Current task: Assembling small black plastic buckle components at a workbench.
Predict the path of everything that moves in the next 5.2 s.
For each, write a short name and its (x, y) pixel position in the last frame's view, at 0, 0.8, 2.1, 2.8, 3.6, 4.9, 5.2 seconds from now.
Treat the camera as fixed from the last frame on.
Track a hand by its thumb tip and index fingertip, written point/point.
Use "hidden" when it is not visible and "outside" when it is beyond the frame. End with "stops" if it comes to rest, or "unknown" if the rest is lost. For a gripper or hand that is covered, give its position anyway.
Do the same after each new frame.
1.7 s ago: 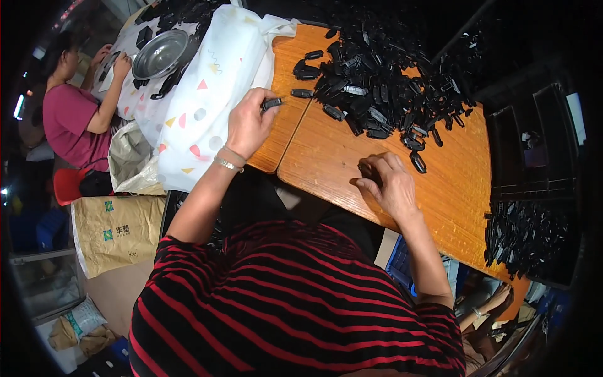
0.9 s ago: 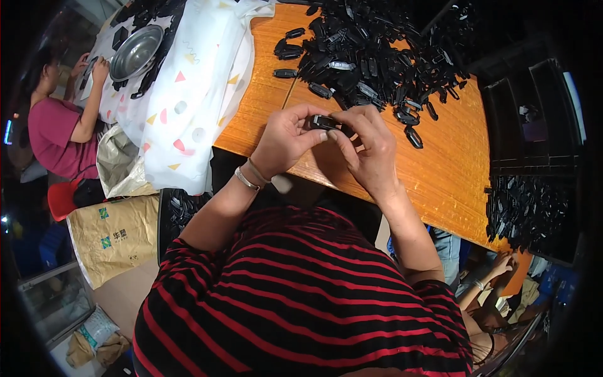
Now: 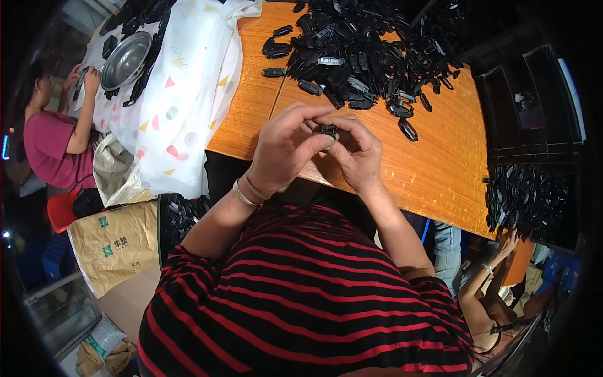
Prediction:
black plastic buckle body: (310, 88) (310, 88) (325, 113) (324, 123) hidden hidden hidden
black plastic buckle frame: hidden hidden (346, 119) (332, 132) hidden hidden hidden
black plastic buckle body: hidden hidden hidden hidden hidden (308, 100) (324, 104)
black plastic buckle frame: hidden hidden (406, 124) (406, 124) hidden (355, 119) (338, 108)
left hand: (324, 138)/(328, 113) (219, 180)/(220, 179) (324, 116)/(325, 102) (322, 129)/(327, 118) (201, 176)/(203, 178) (303, 103)/(305, 93) (321, 113)/(323, 99)
right hand: (323, 142)/(326, 124) (368, 144)/(373, 136) (347, 130)/(350, 119) (328, 136)/(337, 123) (382, 131)/(388, 125) (357, 131)/(364, 124) (336, 116)/(340, 105)

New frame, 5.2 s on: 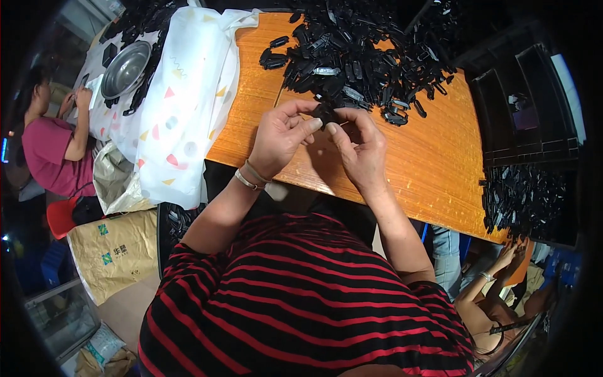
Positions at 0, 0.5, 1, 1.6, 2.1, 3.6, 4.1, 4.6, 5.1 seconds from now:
black plastic buckle body: (320, 114) (320, 117) (319, 122) (296, 155) hidden hidden hidden hidden hidden
black plastic buckle frame: (334, 118) (332, 120) (329, 128) (302, 161) hidden hidden hidden hidden hidden
black plastic buckle body: hidden hidden hidden hidden hidden (330, 116) (330, 126) (332, 150) (348, 140)
black plastic buckle frame: hidden hidden hidden hidden hidden hidden (377, 142) (379, 156) (357, 140)
left hand: (317, 122)/(319, 109) (316, 124)/(320, 111) (315, 129)/(318, 116) (290, 140)/(301, 152) (226, 183)/(225, 178) (319, 105)/(332, 100) (328, 111)/(329, 109) (327, 145)/(338, 142) (341, 147)/(345, 137)
right hand: (332, 125)/(336, 114) (332, 130)/(335, 118) (326, 136)/(332, 124) (286, 170)/(298, 144) (397, 125)/(399, 116) (378, 154)/(374, 142) (384, 148)/(384, 141) (384, 161)/(388, 151) (352, 146)/(358, 142)

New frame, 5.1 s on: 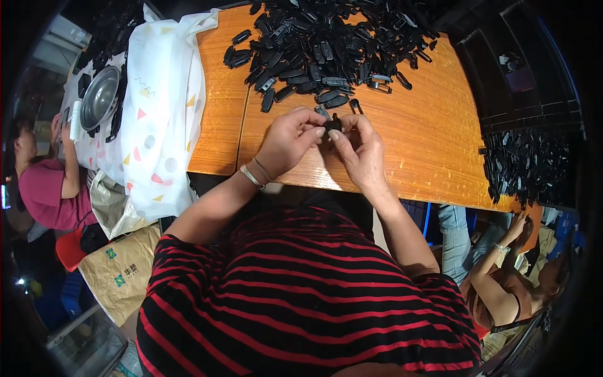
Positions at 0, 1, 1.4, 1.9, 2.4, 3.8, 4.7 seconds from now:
black plastic buckle body: (327, 127) (309, 119) (307, 134) (274, 170) (208, 170) hidden hidden
black plastic buckle frame: (336, 125) (320, 124) (313, 138) (278, 172) hidden hidden hidden
black plastic buckle frame: (342, 143) (342, 143) (342, 143) (342, 143) (336, 146) (339, 138) (315, 130)
black plastic buckle body: (268, 100) (268, 100) (268, 100) (268, 100) (268, 100) hidden (270, 112)
left hand: (321, 135)/(324, 124) (304, 128)/(308, 111) (307, 142)/(312, 127) (266, 157)/(273, 164) (209, 175)/(208, 166) (262, 102)/(266, 98) (273, 117)/(274, 103)
right hand: (332, 133)/(338, 127) (317, 132)/(319, 118) (311, 144)/(324, 117) (270, 180)/(268, 152) (333, 150)/(336, 135) (345, 146)/(345, 133) (316, 137)/(322, 126)

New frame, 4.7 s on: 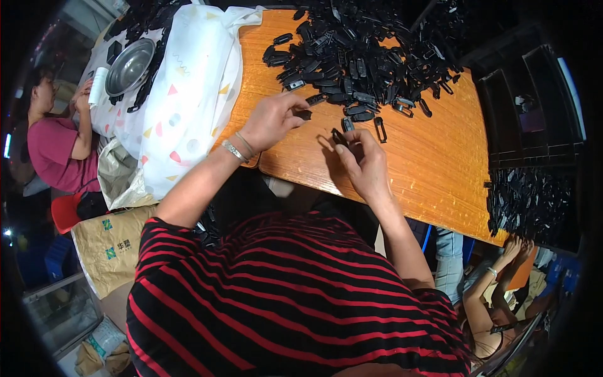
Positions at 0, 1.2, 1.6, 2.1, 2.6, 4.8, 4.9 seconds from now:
black plastic buckle frame: (340, 139) (327, 154) hidden hidden hidden hidden hidden
black plastic buckle body: (301, 114) (323, 150) hidden hidden hidden hidden hidden
black plastic buckle frame: (380, 129) (380, 129) (380, 129) (378, 121) (379, 149) hidden hidden
left hand: (302, 120)/(306, 107) (323, 151)/(329, 145) (267, 174)/(268, 181) (319, 137)/(331, 130) (339, 135)/(348, 123) (352, 101)/(361, 92) (353, 102)/(362, 93)
right hand: (340, 146)/(347, 137) (316, 160)/(326, 136) (282, 192)/(281, 171) (373, 126)/(379, 115) (378, 154)/(384, 143) (377, 131)/(391, 131) (375, 134)/(388, 133)

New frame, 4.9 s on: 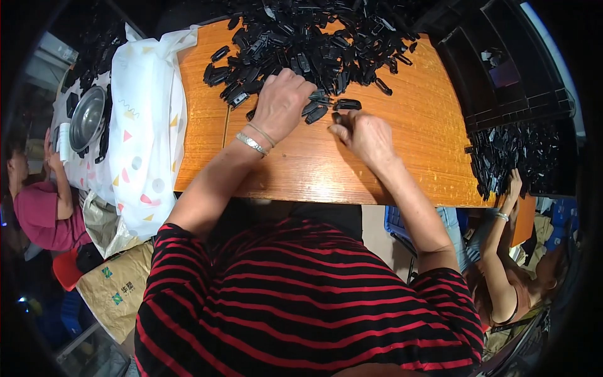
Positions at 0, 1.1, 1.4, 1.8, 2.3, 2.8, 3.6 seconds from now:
black plastic buckle body: hidden (286, 125) (287, 125) (290, 128) (286, 150) hidden hidden
black plastic buckle frame: (341, 119) (300, 127) (299, 125) (299, 132) (292, 153) hidden hidden
left hand: (304, 100)/(311, 88) (285, 135)/(288, 116) (286, 134)/(289, 117) (288, 136)/(289, 119) (281, 147)/(288, 141) (200, 212)/(201, 211) (258, 116)/(253, 106)
right hand: (336, 126)/(350, 121) (302, 135)/(306, 123) (302, 133)/(303, 118) (301, 139)/(300, 124) (278, 165)/(286, 134) (293, 154)/(294, 135) (355, 109)/(362, 98)

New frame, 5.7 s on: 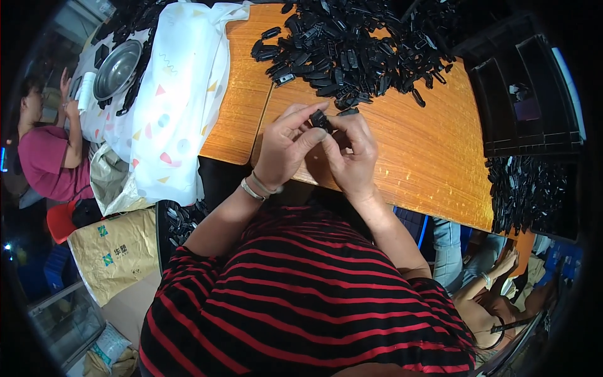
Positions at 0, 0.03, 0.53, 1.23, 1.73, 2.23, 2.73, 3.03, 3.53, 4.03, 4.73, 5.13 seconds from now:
black plastic buckle body: (318, 119) (318, 120) (316, 137) hidden hidden hidden hidden hidden hidden hidden hidden hidden
black plastic buckle frame: (328, 125) (327, 127) (322, 142) hidden hidden hidden hidden hidden hidden hidden hidden hidden
black plastic buckle body: (348, 112) (348, 112) (348, 112) (348, 112) (348, 117) (341, 115) (350, 115) (345, 121) (332, 146) hidden hidden hidden
black plastic buckle frame: hidden hidden hidden hidden (363, 100) (367, 131) (355, 123) (349, 129) (330, 151) hidden hidden hidden
black plastic buckle body: hidden hidden hidden hidden hidden (354, 104) (354, 104) (354, 104) (354, 104) (354, 104) (348, 114) (343, 118)
left hand: (321, 129)/(325, 107) (322, 129)/(326, 107) (313, 133)/(323, 128) (227, 172)/(227, 163) (339, 120)/(338, 115) (337, 121)/(338, 109) (342, 121)/(344, 108) (338, 128)/(343, 115) (324, 127)/(332, 136) (215, 172)/(216, 166) (344, 118)/(342, 114) (338, 119)/(338, 112)
right hand: (321, 133)/(328, 123) (321, 134)/(328, 122) (305, 149)/(314, 120) (358, 119)/(355, 109) (363, 108)/(360, 94) (367, 137)/(375, 129) (353, 131)/(357, 122) (343, 135)/(349, 128) (312, 152)/(326, 129) (360, 116)/(362, 106) (348, 126)/(354, 119) (380, 90)/(387, 80)

